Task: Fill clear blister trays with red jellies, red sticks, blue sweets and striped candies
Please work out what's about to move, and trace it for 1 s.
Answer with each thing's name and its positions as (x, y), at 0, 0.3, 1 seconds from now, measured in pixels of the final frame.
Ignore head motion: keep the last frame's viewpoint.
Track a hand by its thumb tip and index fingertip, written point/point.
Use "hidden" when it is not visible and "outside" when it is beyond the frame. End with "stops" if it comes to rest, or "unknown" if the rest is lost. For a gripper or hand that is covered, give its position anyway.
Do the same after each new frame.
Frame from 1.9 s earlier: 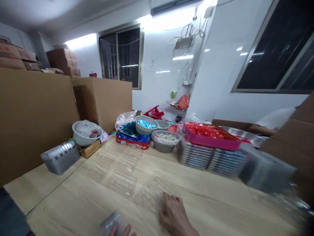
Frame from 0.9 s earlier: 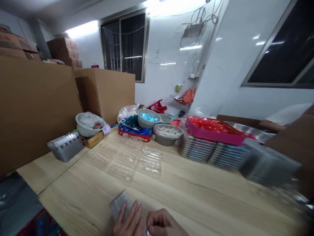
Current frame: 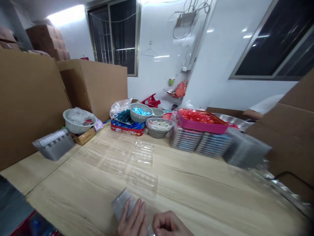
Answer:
stack of clear blister trays: (129, 211) (152, 223) outside
left hand: (145, 219)/(147, 218) (170, 234)/(172, 234) outside
right hand: (156, 235)/outside outside outside

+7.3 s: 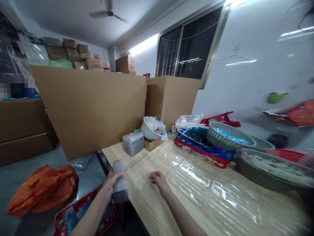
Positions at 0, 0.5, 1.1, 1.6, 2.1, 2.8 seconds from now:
stack of clear blister trays: hidden (119, 182) (124, 200) outside outside outside
clear blister tray: hidden hidden hidden (166, 218) (172, 213) (172, 213)
right hand: (150, 172)/(150, 175) (124, 185)/(125, 188) (136, 214)/(139, 220) (188, 222)/(193, 234) outside outside

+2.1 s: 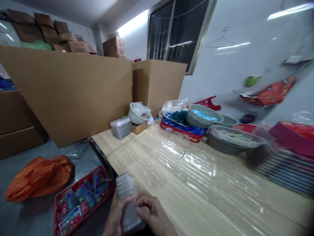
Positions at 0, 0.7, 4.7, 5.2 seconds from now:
stack of clear blister trays: (129, 203) (157, 235) (95, 180) (99, 178)
clear blister tray: hidden hidden (107, 163) (120, 154)
left hand: (131, 195)/(127, 183) (166, 230)/(149, 200) (91, 176)/(92, 176) unknown
right hand: (136, 209)/(136, 211) (209, 224)/outside (116, 160)/(116, 163) (128, 156)/(125, 155)

